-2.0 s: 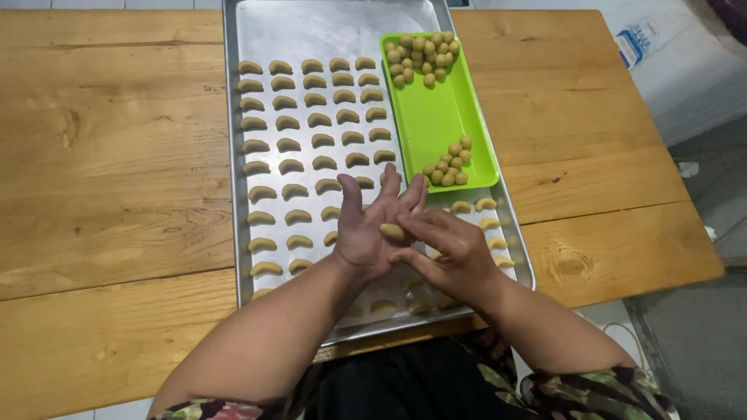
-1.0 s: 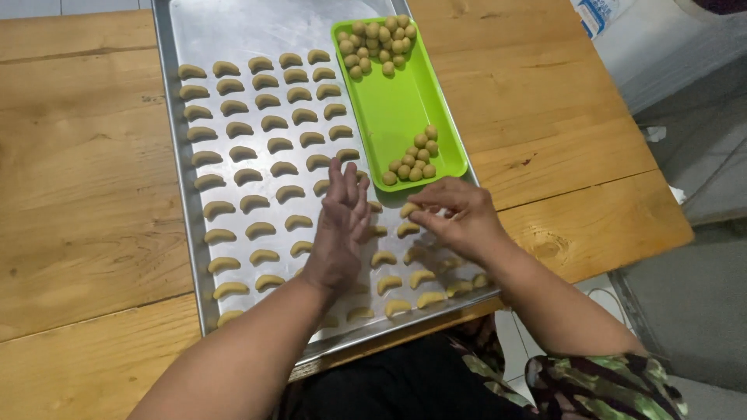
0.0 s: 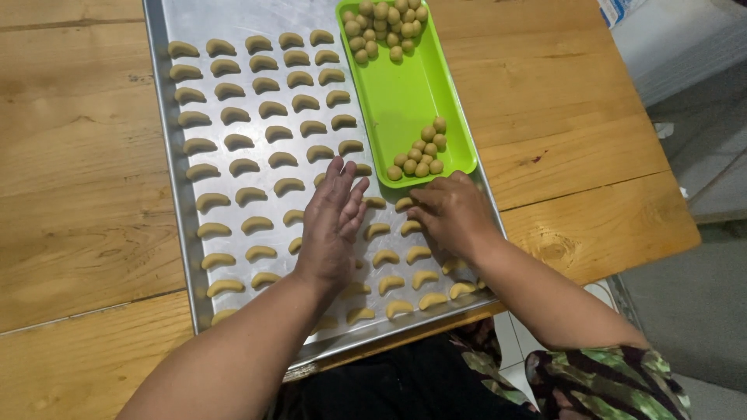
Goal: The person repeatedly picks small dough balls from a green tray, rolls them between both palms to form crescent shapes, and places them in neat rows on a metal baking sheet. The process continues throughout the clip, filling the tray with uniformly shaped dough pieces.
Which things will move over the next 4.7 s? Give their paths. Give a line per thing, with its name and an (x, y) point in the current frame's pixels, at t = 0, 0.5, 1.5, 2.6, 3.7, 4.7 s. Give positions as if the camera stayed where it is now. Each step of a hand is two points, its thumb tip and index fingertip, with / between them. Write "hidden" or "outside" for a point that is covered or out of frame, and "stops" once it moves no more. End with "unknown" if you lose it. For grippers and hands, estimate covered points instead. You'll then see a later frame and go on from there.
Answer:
small yellow dough piece: (437, 167) (437, 167) (426, 149) hidden hidden hidden
green plastic tray: (405, 93) (405, 91) (397, 76) (396, 82) stops
left hand: (342, 178)/(339, 159) (343, 177)/(338, 160) (339, 174)/(346, 160) (259, 175)/(358, 160) (287, 190)/(397, 168) (277, 190)/(365, 154)
right hand: (410, 213)/(410, 194) (444, 184)/(443, 172) (425, 149)/(432, 132) (329, 259)/(319, 149) (336, 240)/(371, 128) (335, 268)/(361, 149)

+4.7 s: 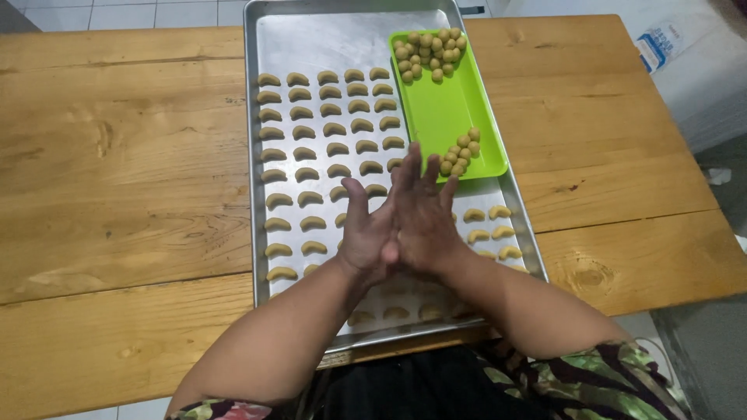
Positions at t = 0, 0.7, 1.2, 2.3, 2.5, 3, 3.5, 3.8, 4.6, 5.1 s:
small yellow dough piece: hidden hidden hidden hidden hidden hidden hidden hidden (409, 244) (462, 212)
left hand: (346, 179)/(413, 163) (345, 208)/(423, 170) (344, 171)/(432, 148) (348, 195)/(424, 161) (346, 187)/(431, 156) (346, 184)/(409, 150) (347, 192)/(413, 152) (355, 227)/(415, 152) (357, 192)/(411, 167) (427, 223)/(417, 183)
right hand: (379, 260)/(409, 160) (396, 235)/(428, 143) (395, 234)/(429, 138) (394, 243)/(427, 146) (377, 294)/(393, 178) (389, 231)/(422, 145) (382, 293)/(400, 176) (390, 258)/(413, 157) (405, 252)/(408, 234) (422, 252)/(421, 241)

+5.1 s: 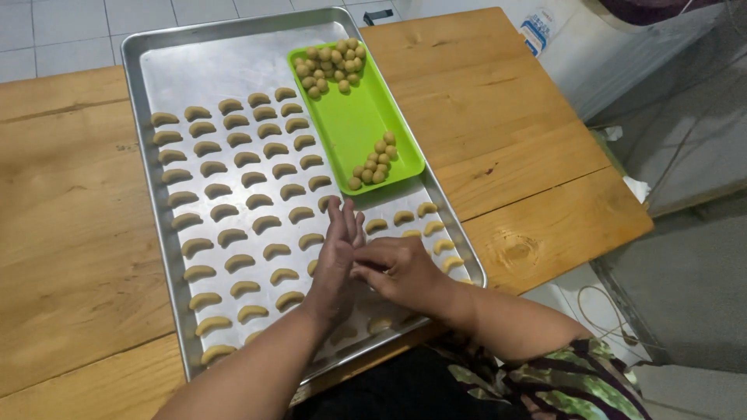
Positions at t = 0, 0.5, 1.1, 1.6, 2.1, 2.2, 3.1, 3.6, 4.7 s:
small yellow dough piece: (386, 216) (419, 187) (414, 189) (416, 189) hidden hidden hidden hidden hidden
left hand: (337, 242)/(333, 198) (334, 217)/(335, 195) (326, 211)/(333, 197) (317, 207)/(326, 196) (309, 201)/(322, 209) (309, 200)/(321, 206) (298, 199)/(305, 191) stops
right hand: (349, 267)/(345, 257) (424, 193)/(422, 180) (418, 193)/(419, 182) (424, 190)/(427, 176) (366, 178)/(378, 164) (367, 174)/(376, 162) (340, 180)/(347, 167) (376, 153)/(381, 139) (377, 151)/(372, 133)

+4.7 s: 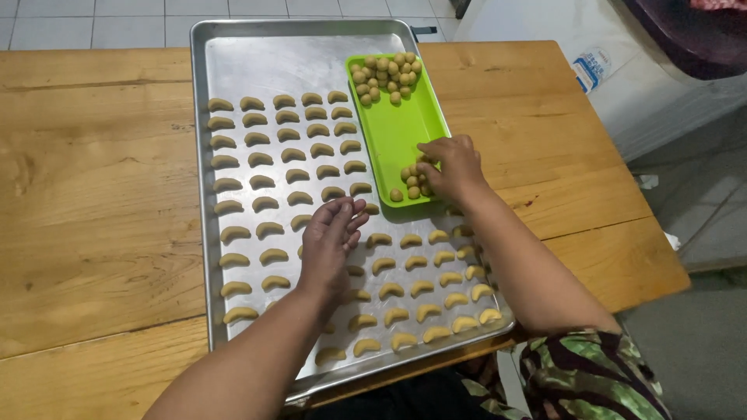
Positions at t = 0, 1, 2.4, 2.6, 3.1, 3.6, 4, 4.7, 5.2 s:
left hand: (348, 205)/(353, 198) (323, 205)/(375, 192) (314, 261)/(384, 187) (312, 229)/(383, 205) (310, 209)/(416, 201) (309, 220)/(395, 197) (314, 237)/(383, 199) (305, 226)/(375, 199) (310, 239)/(399, 197)
right hand: (421, 168)/(420, 149) (332, 291)/(338, 203) (342, 300)/(375, 193) (356, 222)/(396, 174) (345, 250)/(389, 166) (339, 322)/(356, 210) (337, 326)/(356, 214) (342, 326)/(335, 224) (358, 268)/(384, 170)

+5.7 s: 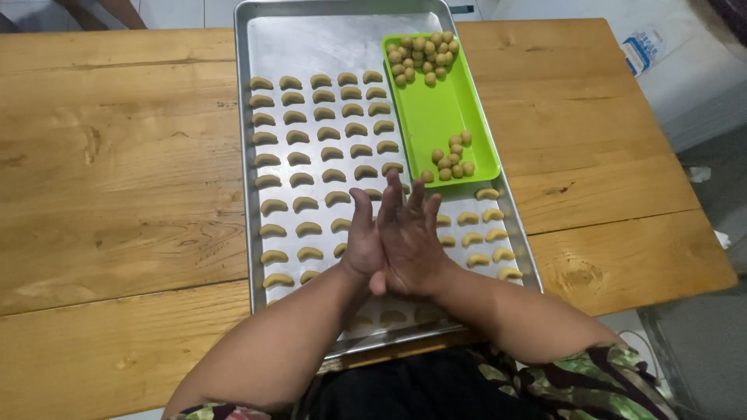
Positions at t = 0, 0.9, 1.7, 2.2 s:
left hand: (343, 185)/(425, 161) (347, 198)/(435, 172) (354, 197)/(419, 177) (353, 201)/(412, 170)
right hand: (372, 297)/(387, 191) (385, 249)/(421, 153) (385, 264)/(417, 165) (380, 286)/(395, 183)

